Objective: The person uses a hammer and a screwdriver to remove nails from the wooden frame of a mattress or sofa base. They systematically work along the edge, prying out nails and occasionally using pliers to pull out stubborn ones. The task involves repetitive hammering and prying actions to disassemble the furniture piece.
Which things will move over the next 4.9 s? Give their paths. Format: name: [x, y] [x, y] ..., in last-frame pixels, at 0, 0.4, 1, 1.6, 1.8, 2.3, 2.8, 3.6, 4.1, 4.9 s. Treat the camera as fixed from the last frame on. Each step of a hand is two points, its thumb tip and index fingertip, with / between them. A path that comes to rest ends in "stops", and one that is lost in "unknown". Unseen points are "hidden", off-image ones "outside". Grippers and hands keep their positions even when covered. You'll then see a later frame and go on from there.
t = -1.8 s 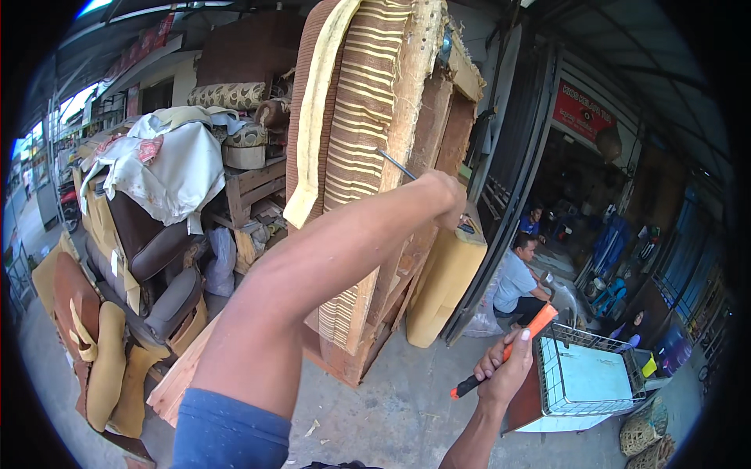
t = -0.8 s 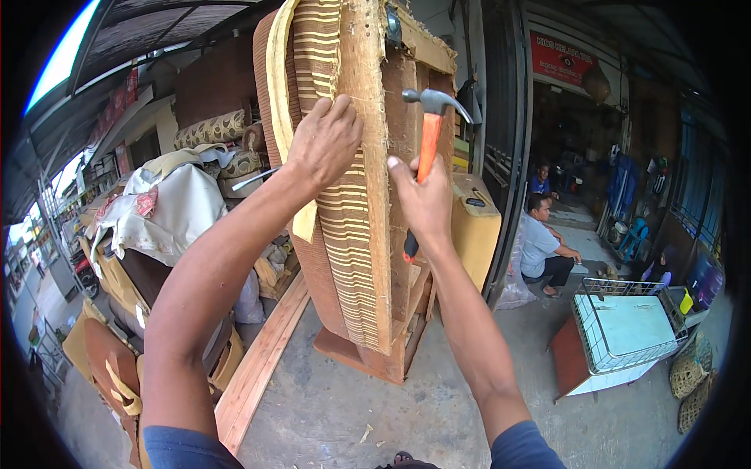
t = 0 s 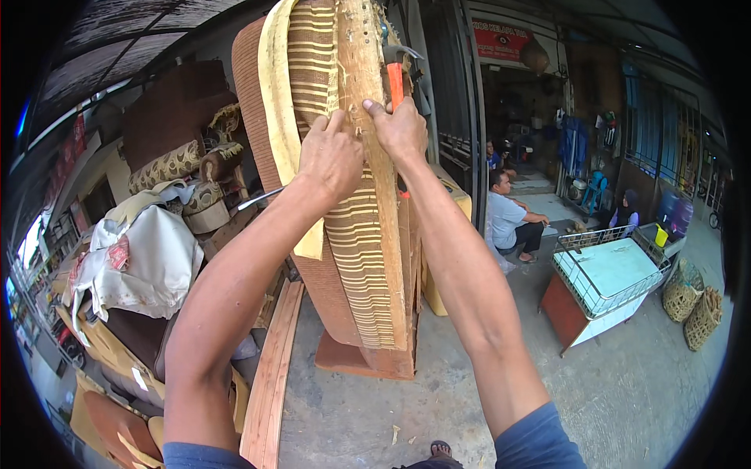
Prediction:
claw hammer with orange and black handle: [397, 96] [390, 97] [393, 100] [416, 152] [448, 201] [439, 177] [400, 143] [395, 139] [400, 139] [415, 185]
flathead screwdriver with red and black handle: [289, 186] [282, 185] [304, 222] [332, 198] [331, 167] [296, 84] [285, 68] [283, 49] [284, 55] [312, 201]
brown and yellow striped upholstery fabric: [343, 193] [344, 194] [340, 193] [361, 197] [349, 191] [332, 157] [328, 153] [328, 145] [336, 159] [332, 168]
left hand: [345, 160]/[346, 154] [336, 176]/[337, 170] [348, 182]/[350, 176] [355, 189]/[355, 173] [353, 156]/[348, 138] [324, 15]/[306, 3] [303, 8]/[291, 8] outside outside/[287, 3] [336, 181]/[324, 165]
right hand: [365, 105]/[391, 113] [362, 105]/[384, 118] [362, 101]/[383, 117] [403, 149]/[405, 164] [435, 196]/[425, 210] [423, 178]/[422, 191] [378, 138]/[386, 146] [379, 138]/[384, 141] [384, 138]/[391, 140] [405, 181]/[408, 182]

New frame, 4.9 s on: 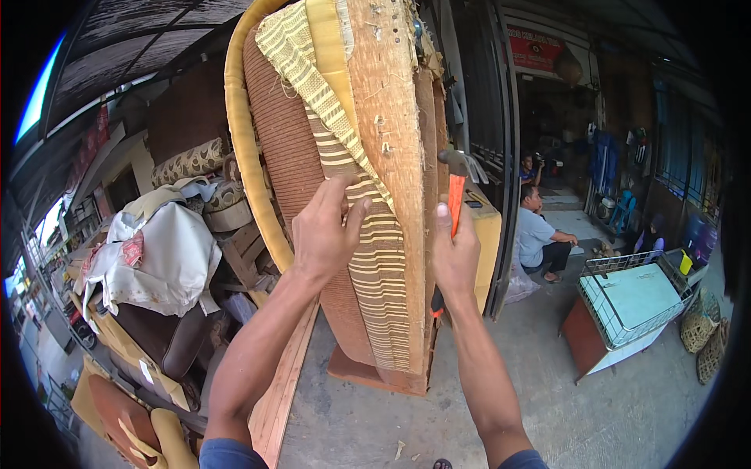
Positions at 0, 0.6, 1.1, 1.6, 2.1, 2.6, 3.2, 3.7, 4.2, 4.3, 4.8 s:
claw hammer with orange and black handle: [454, 211] [472, 412] [492, 385] [493, 367] [513, 324] [530, 322] [557, 325] [570, 352] [548, 314] [537, 310] [534, 328]
flathead screwdriver with red and black handle: [334, 223] [418, 309] [455, 228] [450, 231] [436, 226] [439, 225] [449, 213] [448, 211] [440, 221] [435, 228] [333, 214]
left hand: [364, 202]/[351, 182] [483, 310]/[464, 312] [523, 259]/[505, 255] [521, 258]/[494, 262] [498, 246]/[470, 247] [498, 251]/[471, 249] [499, 224]/[490, 223] [489, 229]/[473, 227] [472, 237]/[464, 231] [468, 251]/[459, 241] [319, 190]/[311, 218]
right hand: [443, 206]/[446, 205] [464, 412]/[465, 419] [484, 385]/[484, 393] [486, 368]/[482, 374] [502, 347]/[507, 331] [523, 330]/[510, 332] [564, 330]/[537, 331] [582, 354]/[552, 359] [571, 303]/[536, 310] [553, 306]/[519, 317] [545, 322]/[518, 336]

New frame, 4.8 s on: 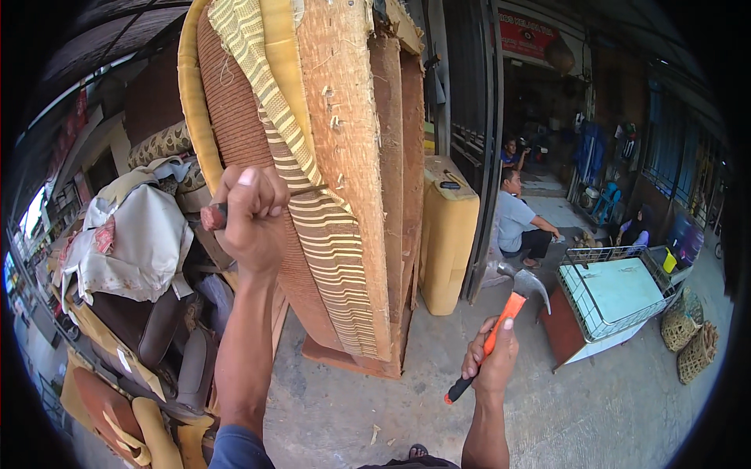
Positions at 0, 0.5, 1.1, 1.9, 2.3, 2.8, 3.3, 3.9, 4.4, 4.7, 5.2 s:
claw hammer with orange and black handle: [502, 325] [503, 320] [472, 341] [560, 366] [541, 365] [527, 356] [514, 334] [559, 362] [549, 321] [547, 326] [540, 331]
flathead screwdriver with red and black handle: [270, 199] [384, 249] [380, 244] [410, 219] [432, 231] [410, 232] [408, 228] [407, 226] [409, 222] [424, 244] [402, 249]
left hand: [253, 173]/[247, 204] [437, 261]/[409, 280] [440, 254]/[409, 270] [463, 227]/[451, 227] [488, 252]/[470, 246] [477, 251]/[456, 245] [476, 241]/[450, 241] [474, 231]/[450, 235] [446, 228]/[436, 229] [478, 255]/[463, 250] [463, 248]/[437, 268]
right hand: [515, 320]/[485, 332] [515, 320]/[485, 334] [478, 382]/[477, 360] [572, 370]/[546, 365] [551, 367]/[524, 366] [533, 357]/[507, 356] [524, 339]/[498, 333] [561, 355]/[526, 337] [564, 318]/[535, 318] [564, 323]/[534, 326] [552, 341]/[525, 337]

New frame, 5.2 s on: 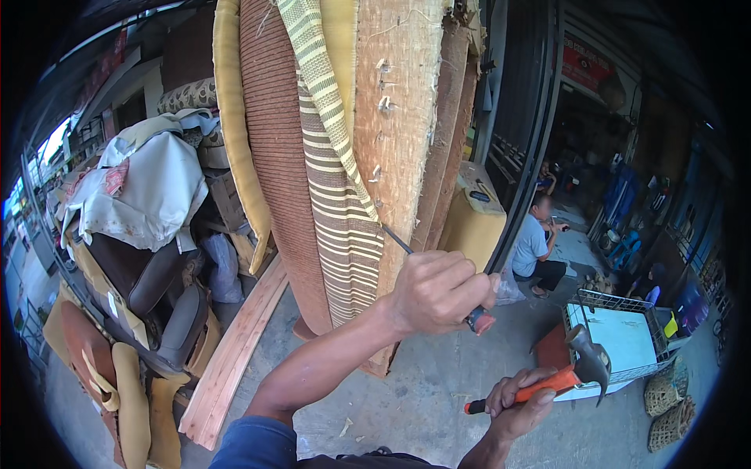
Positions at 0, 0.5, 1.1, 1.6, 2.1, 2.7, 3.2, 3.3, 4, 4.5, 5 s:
claw hammer with orange and black handle: [546, 385] [496, 373] [532, 391] [527, 401] [492, 382] [518, 404] [507, 443] [478, 440] [494, 380] [518, 407] [518, 411]
flathead screwdriver with red and black handle: [427, 267] [423, 264] [436, 252] [432, 278] [417, 276] [423, 293] [408, 283] [406, 284] [423, 279] [402, 263] [396, 286]
left hand: [494, 281]/[461, 298] [485, 274]/[455, 292] [473, 270]/[458, 269] [491, 308]/[469, 306] [485, 301]/[453, 302] [483, 317]/[455, 324] [457, 303]/[428, 320] [461, 309]/[433, 320] [456, 301]/[442, 304] [452, 302]/[440, 287] [446, 301]/[417, 304]
right hand: [555, 400]/[528, 386] [482, 393]/[478, 396] [537, 395]/[511, 388] [536, 407]/[507, 400] [482, 414]/[483, 398] [516, 414]/[497, 397] [480, 443]/[479, 416] [455, 427]/[467, 410] [482, 384]/[467, 384] [521, 412]/[496, 406] [518, 414]/[495, 411]

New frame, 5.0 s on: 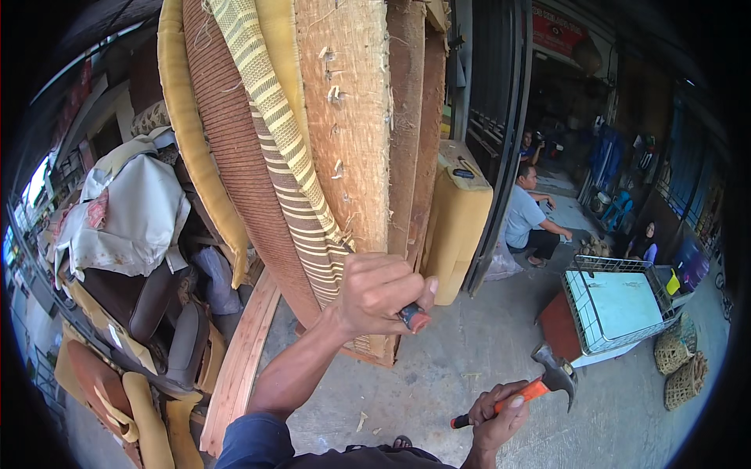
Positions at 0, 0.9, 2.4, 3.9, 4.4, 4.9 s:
claw hammer with orange and black handle: [523, 394] [524, 406] [520, 393] [516, 383] [532, 403] [509, 408]
flathead screwdriver with red and black handle: [378, 283] [394, 281] [411, 286] [411, 264] [418, 283] [394, 288]
left hand: [432, 292]/[402, 299] [453, 310]/[426, 314] [469, 322]/[456, 315] [460, 282]/[447, 283] [477, 321]/[462, 315] [455, 319]/[437, 313]
right hand: [523, 398]/[500, 395] [524, 411]/[501, 409] [518, 395]/[496, 398] [516, 390]/[495, 384] [538, 405]/[512, 401] [508, 420]/[489, 407]

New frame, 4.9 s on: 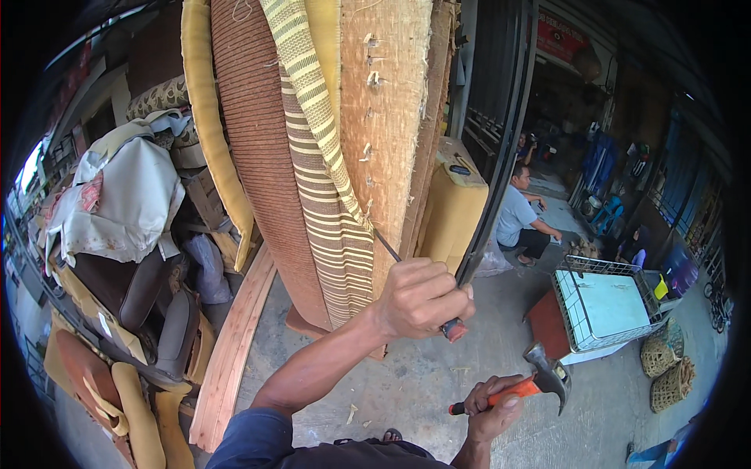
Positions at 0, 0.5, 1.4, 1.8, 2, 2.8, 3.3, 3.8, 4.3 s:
claw hammer with orange and black handle: [516, 390] [509, 420] [575, 408] [583, 440] [573, 427] [562, 415] [549, 404] [537, 414] [522, 425]
flathead screwdriver with red and black handle: [410, 272] [415, 263] [433, 230] [435, 242] [417, 249] [306, 272] [403, 295] [397, 285] [390, 284]
left hand: [468, 303]/[452, 297] [478, 299]/[457, 292] [475, 241]/[466, 235] [473, 261]/[460, 256] [448, 274]/[439, 270] [320, 243]/[319, 274] [462, 317]/[426, 328] [452, 302]/[418, 317] [440, 296]/[407, 313]
right hand: [518, 402]/[496, 391] [492, 406]/[479, 384] [595, 411]/[567, 405] [599, 439]/[575, 432] [590, 426]/[564, 422] [566, 416]/[545, 416] [556, 404]/[532, 409] unknown

